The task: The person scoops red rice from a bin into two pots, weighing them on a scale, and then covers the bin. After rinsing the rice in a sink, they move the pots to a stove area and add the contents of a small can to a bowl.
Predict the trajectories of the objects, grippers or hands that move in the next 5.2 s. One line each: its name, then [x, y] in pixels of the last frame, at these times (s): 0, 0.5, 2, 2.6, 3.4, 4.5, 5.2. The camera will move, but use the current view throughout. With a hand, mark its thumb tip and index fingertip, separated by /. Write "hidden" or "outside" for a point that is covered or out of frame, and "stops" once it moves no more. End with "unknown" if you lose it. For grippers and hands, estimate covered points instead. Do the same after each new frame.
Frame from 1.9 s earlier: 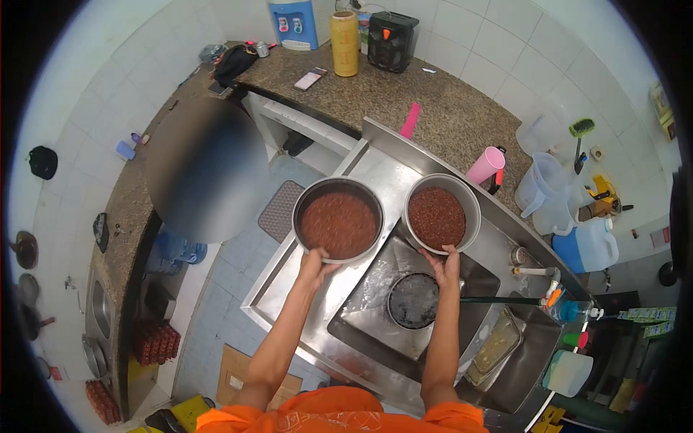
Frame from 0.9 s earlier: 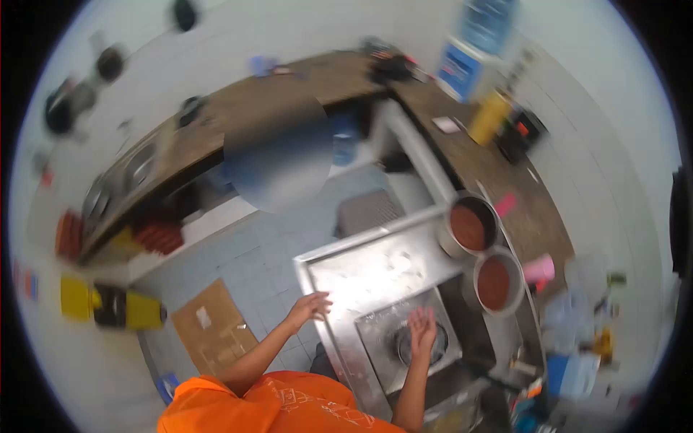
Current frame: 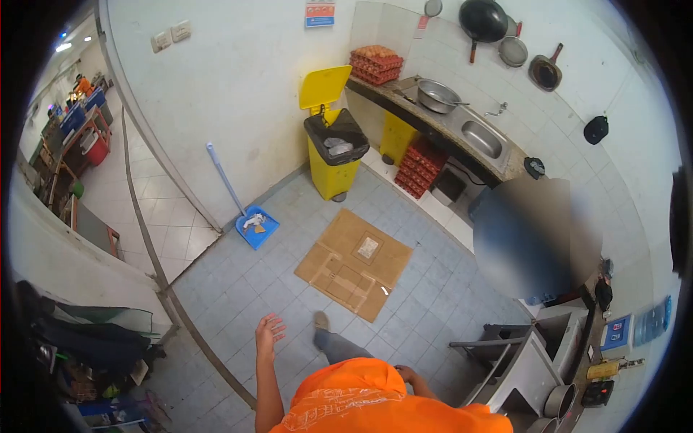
steel bowl with strainer: [437, 96] [437, 96] [437, 96] [443, 100] [487, 138] stops
left hand: [273, 322]/[275, 315] [201, 300]/[204, 302] [431, 103]/[427, 109] [442, 112]/[441, 112] [487, 149]/[483, 151] [526, 112]/[525, 113] [512, 116]/[512, 112]
right hand: [390, 370]/[389, 369] [312, 249]/[311, 246] [441, 276]/[439, 278] [489, 266]/[485, 267] [520, 238]/[517, 240] [520, 230]/[517, 232] [550, 225]/[551, 230]

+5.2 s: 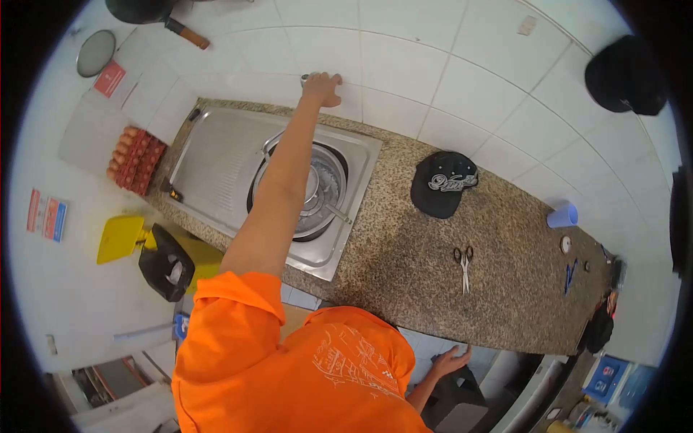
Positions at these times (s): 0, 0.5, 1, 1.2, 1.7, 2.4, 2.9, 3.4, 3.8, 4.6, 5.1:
left hand: [334, 98]/[337, 82] [336, 93]/[341, 79] [331, 90]/[330, 82] [327, 89]/[323, 82] [325, 89]/[322, 84] [326, 88]/[325, 79] [327, 90]/[327, 78] [328, 91]/[329, 77] [326, 89]/[328, 77] [330, 92]/[327, 80] [336, 93]/[335, 80]
right hand: [458, 346]/[465, 344] [485, 309]/[492, 311] stops

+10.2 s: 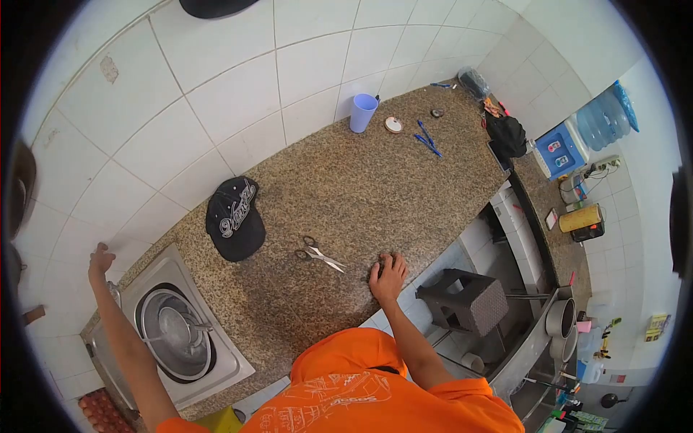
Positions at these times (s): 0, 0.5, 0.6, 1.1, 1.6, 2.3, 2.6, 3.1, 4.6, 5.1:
blue plastic cup: [363, 113] [363, 113] [363, 113] [363, 113] [363, 113] [363, 113] [363, 113] [363, 113] [344, 195] [356, 335]
right hand: [379, 265]/[385, 256] [379, 265]/[386, 257] [379, 265]/[386, 257] [379, 265]/[385, 257] [379, 265]/[386, 257] [379, 265]/[386, 257] [379, 265]/[386, 257] [379, 265]/[385, 257] [318, 215]/[318, 103] unknown

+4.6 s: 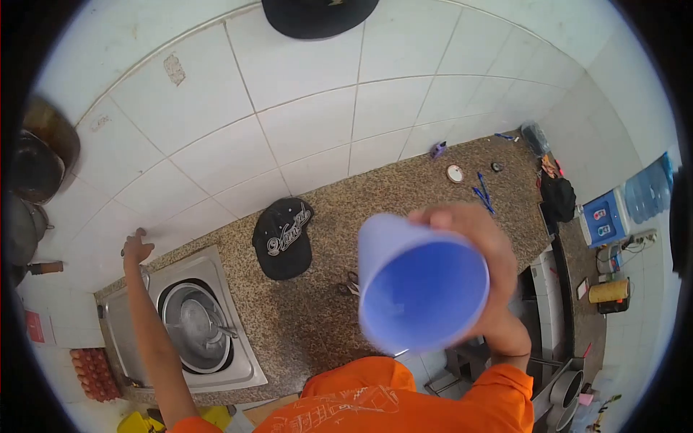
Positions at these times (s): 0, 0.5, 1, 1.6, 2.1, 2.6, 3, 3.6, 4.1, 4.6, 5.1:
blue plastic cup: [417, 284] outside outside outside outside outside outside hidden outside outside [416, 197]

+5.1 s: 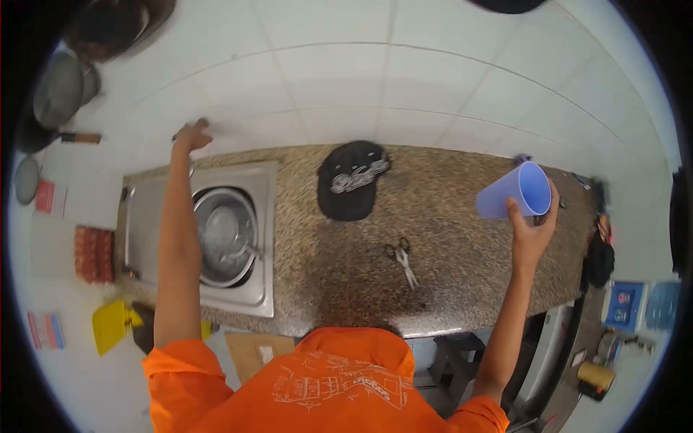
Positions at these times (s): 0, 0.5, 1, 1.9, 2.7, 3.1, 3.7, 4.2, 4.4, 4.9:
blue plastic cup: [515, 193] [484, 179] stops
right hand: [509, 199]/[542, 180] [479, 176]/[503, 174] [449, 258]/[457, 251] stops

